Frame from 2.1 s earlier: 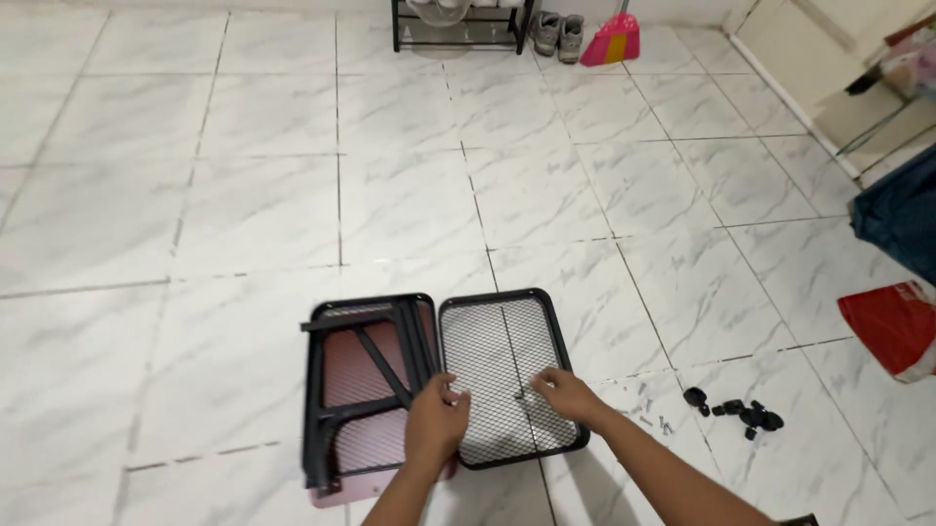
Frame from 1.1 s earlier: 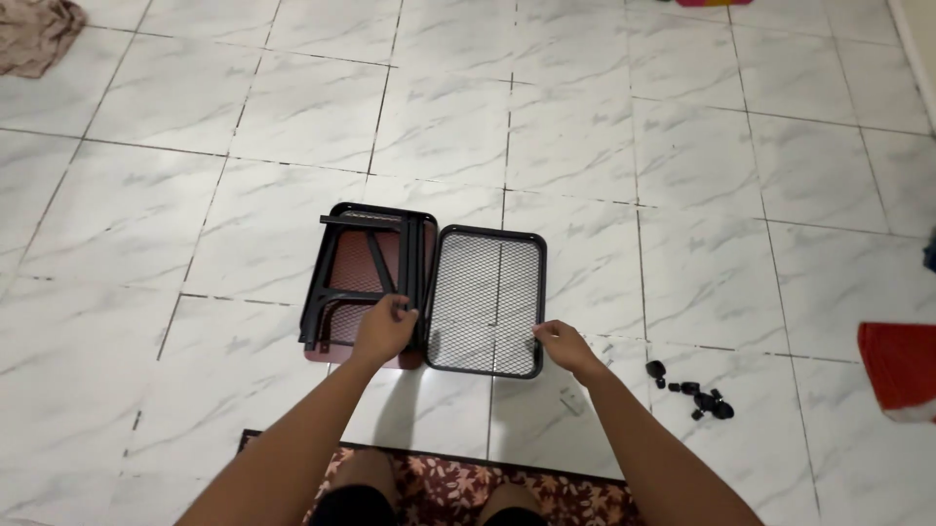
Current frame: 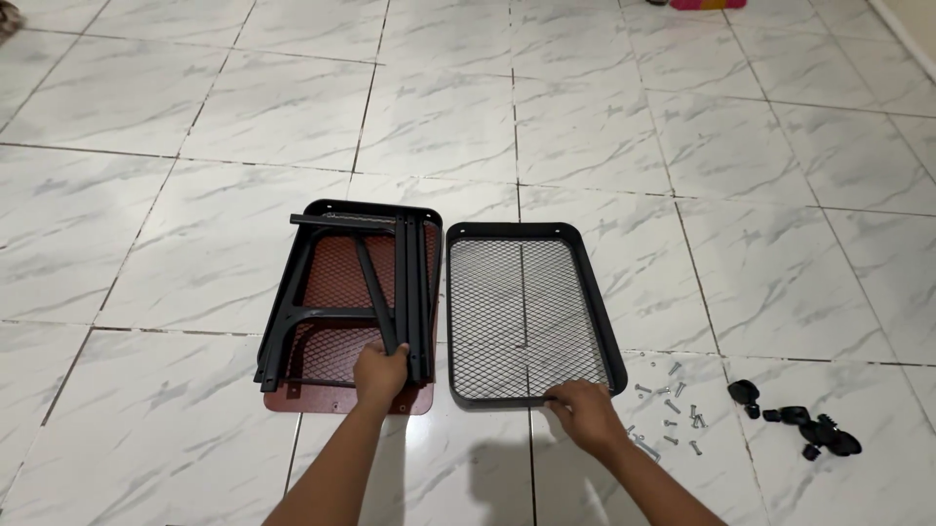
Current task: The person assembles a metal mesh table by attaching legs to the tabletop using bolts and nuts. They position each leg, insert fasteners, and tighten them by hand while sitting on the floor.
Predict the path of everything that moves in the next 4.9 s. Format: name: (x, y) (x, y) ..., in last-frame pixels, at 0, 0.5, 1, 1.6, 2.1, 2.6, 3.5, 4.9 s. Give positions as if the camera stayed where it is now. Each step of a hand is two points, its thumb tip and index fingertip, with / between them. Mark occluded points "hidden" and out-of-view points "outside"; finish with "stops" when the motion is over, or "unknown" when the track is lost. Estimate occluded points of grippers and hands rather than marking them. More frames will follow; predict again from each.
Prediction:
black metal mesh tray: (528, 314) (527, 312) (532, 283) (545, 262) (535, 237) (557, 219) (555, 321) (558, 340)
straight black metal leg tube: (376, 297) (384, 309) (473, 174) (592, 108) (569, 108) (618, 145) (663, 209) (656, 219)
left hand: (407, 344)/(394, 345) (387, 363)/(402, 359) (527, 302)/(512, 299) (612, 233)/(599, 225) (594, 199)/(583, 183) (587, 180)/(612, 178) (709, 293)/(651, 313) (727, 321)/(669, 335)
right hand: (551, 403)/(548, 396) (548, 391)/(548, 384) (605, 293)/(577, 289) (621, 214)/(590, 205) (588, 158)/(583, 170) (645, 161)/(631, 175) (700, 258)/(672, 257) (734, 284)/(699, 276)

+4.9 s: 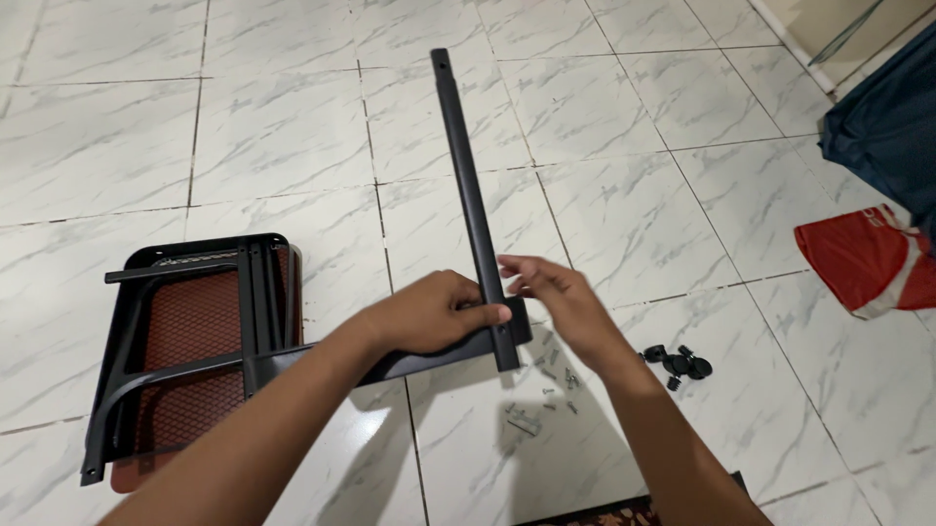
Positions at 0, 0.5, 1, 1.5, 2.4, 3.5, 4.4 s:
small silver bolt: hidden hidden (563, 364) (513, 341) (509, 339) (507, 336) hidden
right hand: (527, 271)/(505, 267) (560, 411)/(563, 402) (571, 361)/(564, 360) (524, 340)/(529, 358) (511, 341)/(514, 343) (515, 334)/(516, 338) (512, 327)/(521, 323)

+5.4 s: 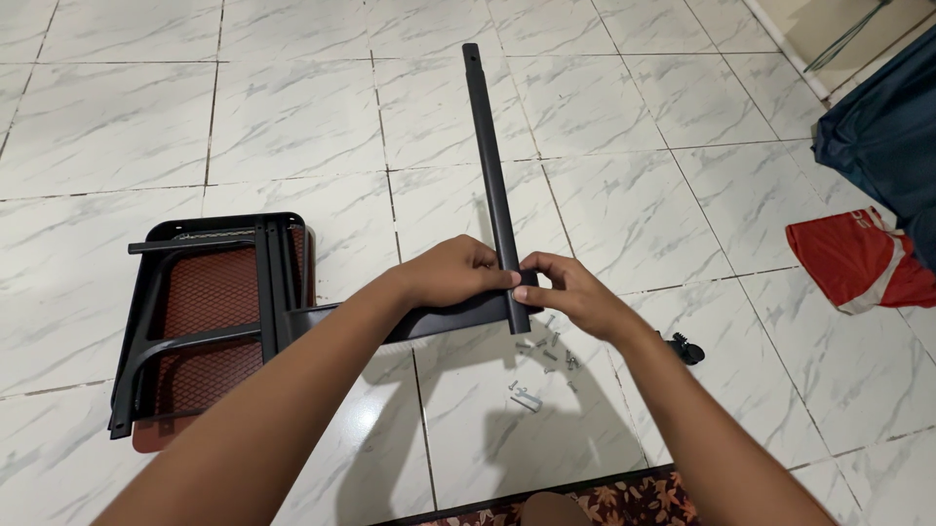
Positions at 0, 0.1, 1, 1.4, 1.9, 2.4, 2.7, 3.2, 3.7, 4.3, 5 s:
black metal mesh tray: (414, 321) (414, 324) (405, 317) (408, 311) (411, 309) (419, 311) (428, 308) (422, 314) stops
left hand: (512, 281)/(491, 293) (512, 298)/(499, 293) (496, 427)/(500, 420) (524, 395)/(531, 390) (520, 384)/(517, 389) (439, 263)/(435, 264) (497, 282)/(497, 292) (494, 291)/(491, 303) (495, 297)/(493, 310) (496, 293)/(501, 299) (498, 292)/(511, 299)

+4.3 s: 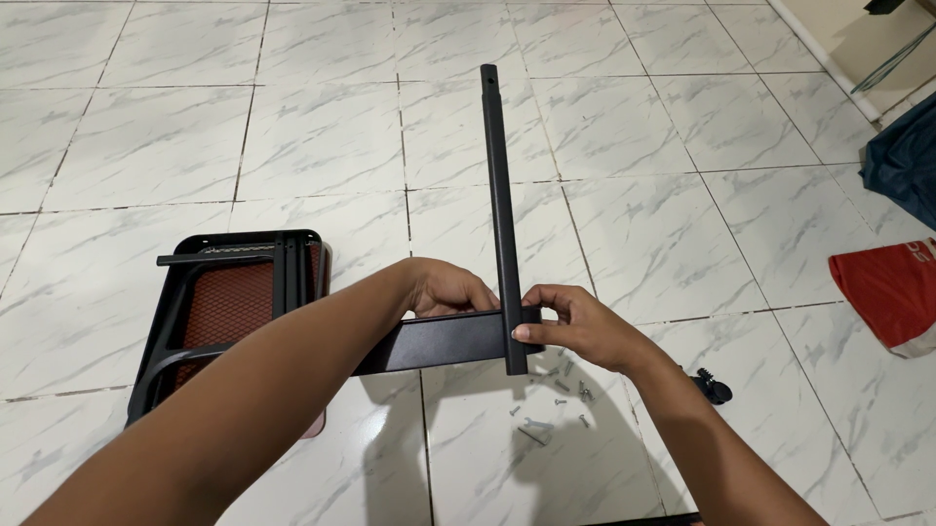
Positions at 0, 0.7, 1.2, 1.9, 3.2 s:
left hand: (496, 321)/(501, 328) (497, 320)/(512, 328) (503, 314)/(508, 324) (508, 297)/(521, 304) (509, 305)/(512, 326)

